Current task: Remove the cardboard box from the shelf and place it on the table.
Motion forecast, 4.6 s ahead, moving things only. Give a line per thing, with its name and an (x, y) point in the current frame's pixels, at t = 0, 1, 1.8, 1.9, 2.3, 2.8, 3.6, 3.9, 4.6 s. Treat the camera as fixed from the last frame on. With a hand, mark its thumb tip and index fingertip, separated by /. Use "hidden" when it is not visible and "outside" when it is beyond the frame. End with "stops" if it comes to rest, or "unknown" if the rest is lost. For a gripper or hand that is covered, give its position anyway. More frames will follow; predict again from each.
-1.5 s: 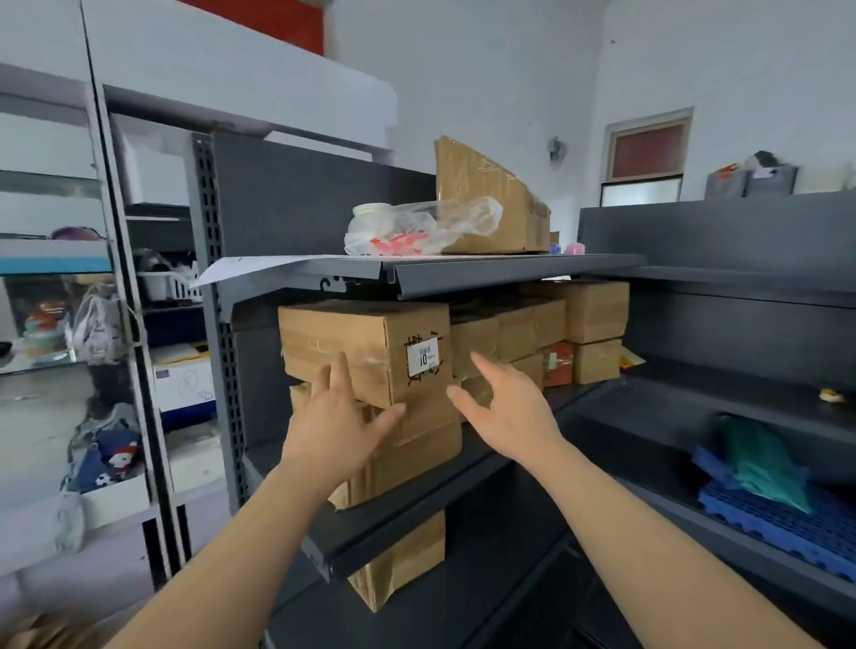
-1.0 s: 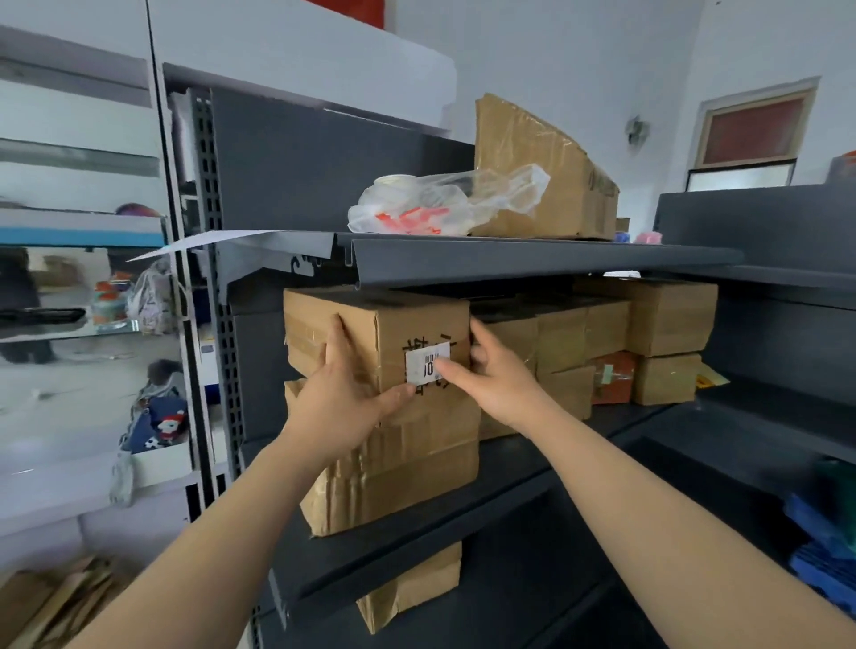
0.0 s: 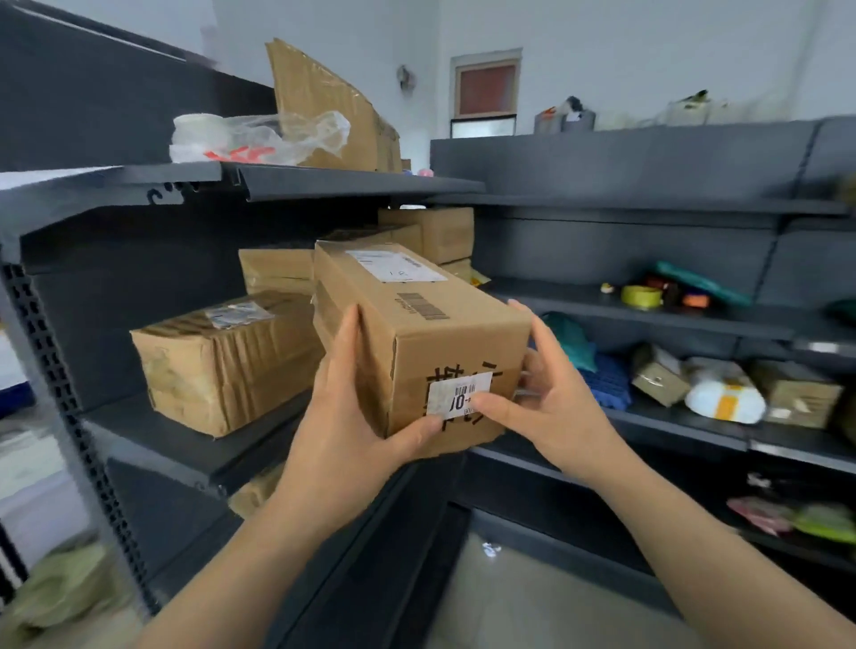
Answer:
long cardboard box with barcode and end sticker: (417, 341) outside outside outside outside outside stops
left hand: (446, 424)/(353, 294) outside outside outside outside outside (830, 430)/(791, 408) (592, 378)/(564, 359) (286, 364)/(213, 330)

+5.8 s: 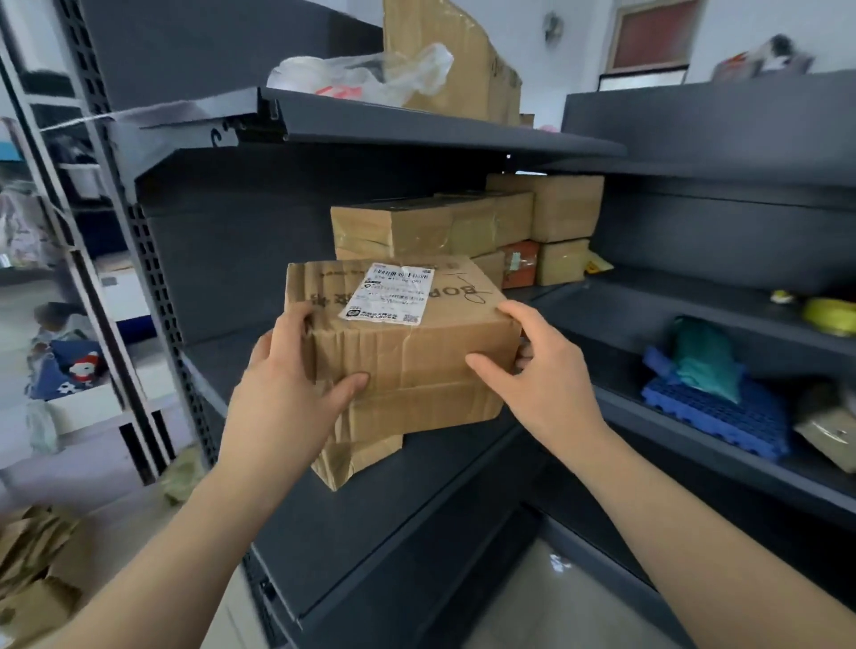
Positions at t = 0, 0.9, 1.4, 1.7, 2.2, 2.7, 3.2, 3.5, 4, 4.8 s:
wide creased cardboard box with BOP print: (399, 348) outside hidden hidden hidden hidden hidden hidden hidden hidden
left hand: (368, 376)/(319, 301) outside unknown

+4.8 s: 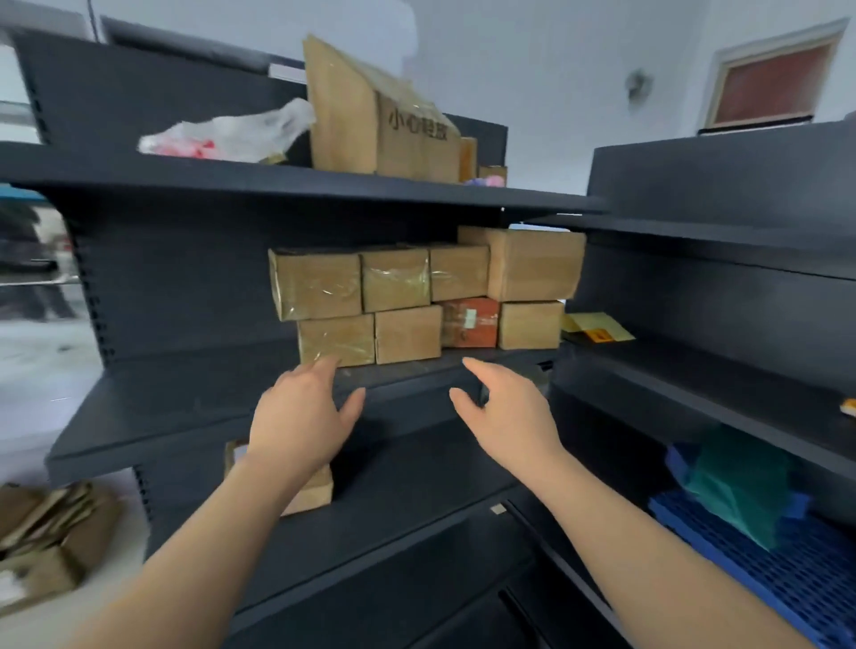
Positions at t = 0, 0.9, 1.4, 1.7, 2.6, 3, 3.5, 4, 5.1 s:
small cardboard box with green-edged picture label: (316, 282) (295, 269) (254, 272) (284, 308) hidden hidden hidden hidden hidden
left hand: (363, 386)/(337, 357) (297, 294)/(271, 245) (267, 318)/(243, 259) (307, 365)/(286, 286) unknown
right hand: (453, 384)/(462, 347) (328, 283)/(352, 247) (316, 300)/(338, 260) (374, 358)/(399, 293) unknown

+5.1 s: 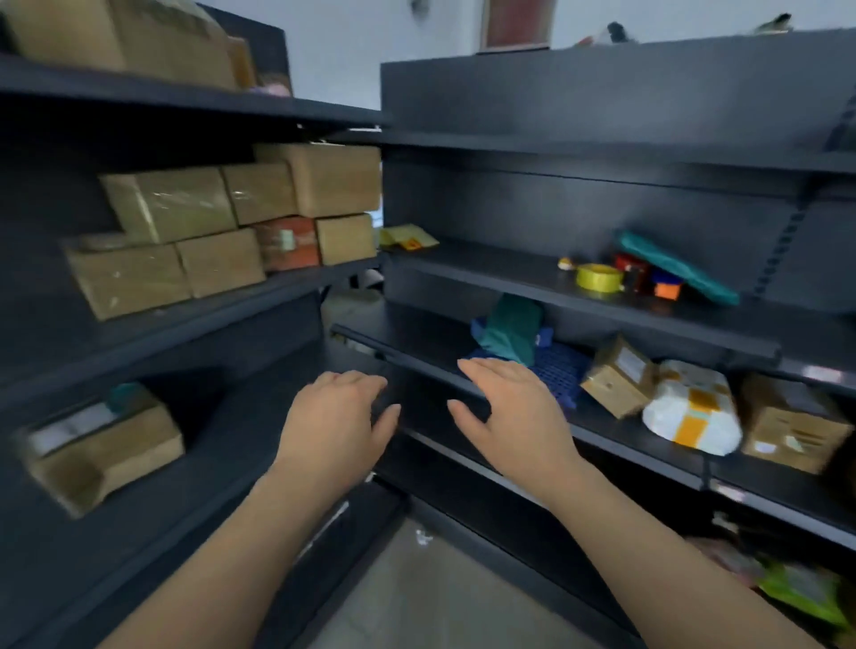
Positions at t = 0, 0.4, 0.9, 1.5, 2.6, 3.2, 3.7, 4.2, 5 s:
small cardboard box marked 1-8: (171, 202) (171, 202) (171, 202) (174, 200) (233, 271) outside hidden hidden hidden
left hand: (400, 397)/(390, 368) (169, 302)/(156, 292) (137, 214)/(103, 191) (169, 208)/(120, 164) (211, 307)/(175, 229) outside/(633, 600) unknown
right hand: (454, 404)/(465, 366) (243, 295)/(253, 259) (203, 204)/(210, 174) (190, 192)/(200, 160) (257, 291)/(283, 243) outside unknown

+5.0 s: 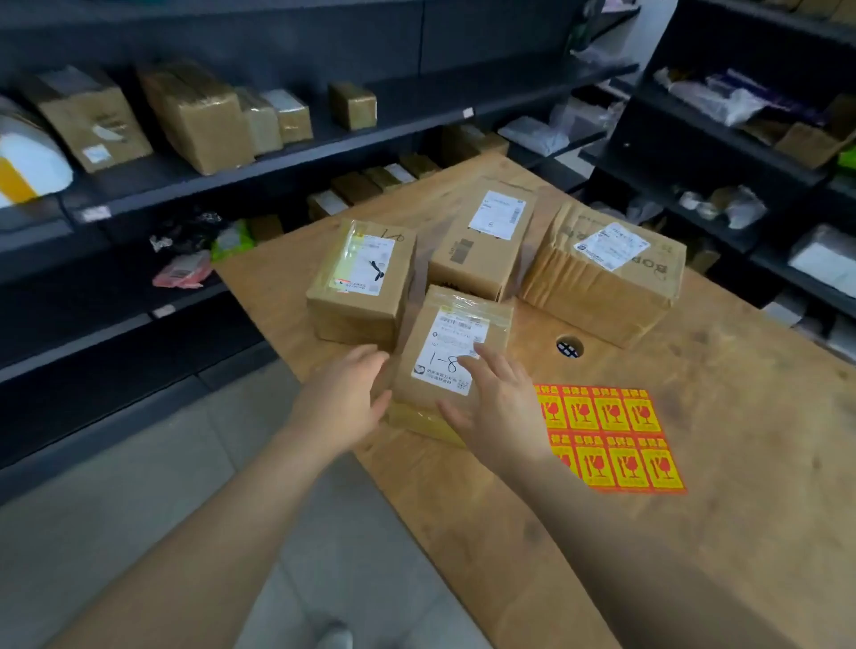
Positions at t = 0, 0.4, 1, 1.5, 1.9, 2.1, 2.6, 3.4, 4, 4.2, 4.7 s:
left hand: (392, 386)/(388, 346) (52, 394)/(27, 363) unknown
right hand: (441, 401)/(461, 363) (164, 372)/(175, 325) unknown

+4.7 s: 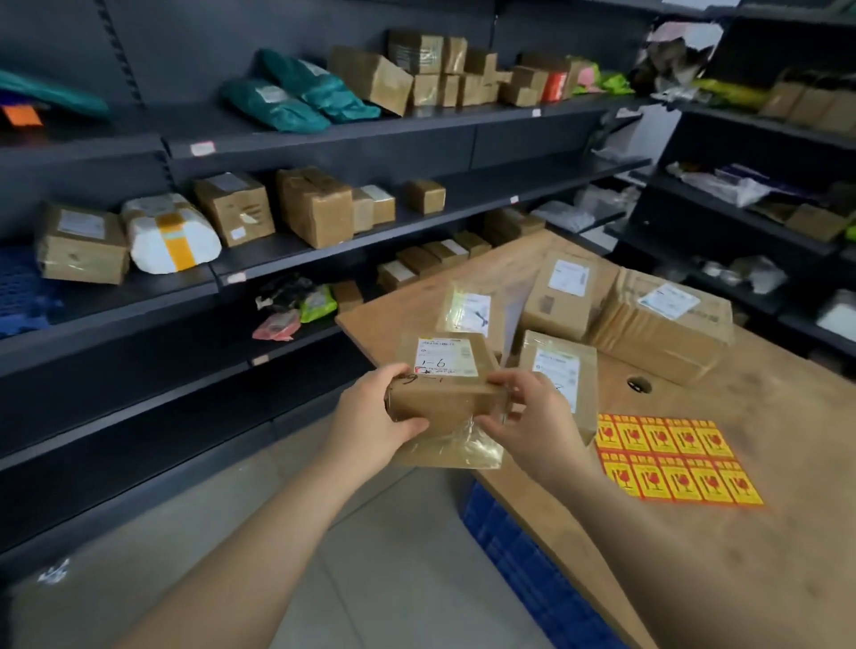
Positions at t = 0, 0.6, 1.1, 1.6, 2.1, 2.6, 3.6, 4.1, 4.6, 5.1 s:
small cardboard box marked 1-6: (447, 397) (463, 364) (469, 356) (467, 344) stops
small cardboard box with white label and pen loop: hidden hidden hidden hidden hidden hidden hidden hidden outside (198, 268)
left hand: (431, 423)/(412, 364) (439, 399)/(437, 359) (443, 393)/(439, 356) (279, 322)/(264, 305) outside unknown
right hand: (477, 420)/(484, 377) (483, 399)/(493, 379) (484, 400)/(498, 378) (327, 314)/(328, 283) outside unknown

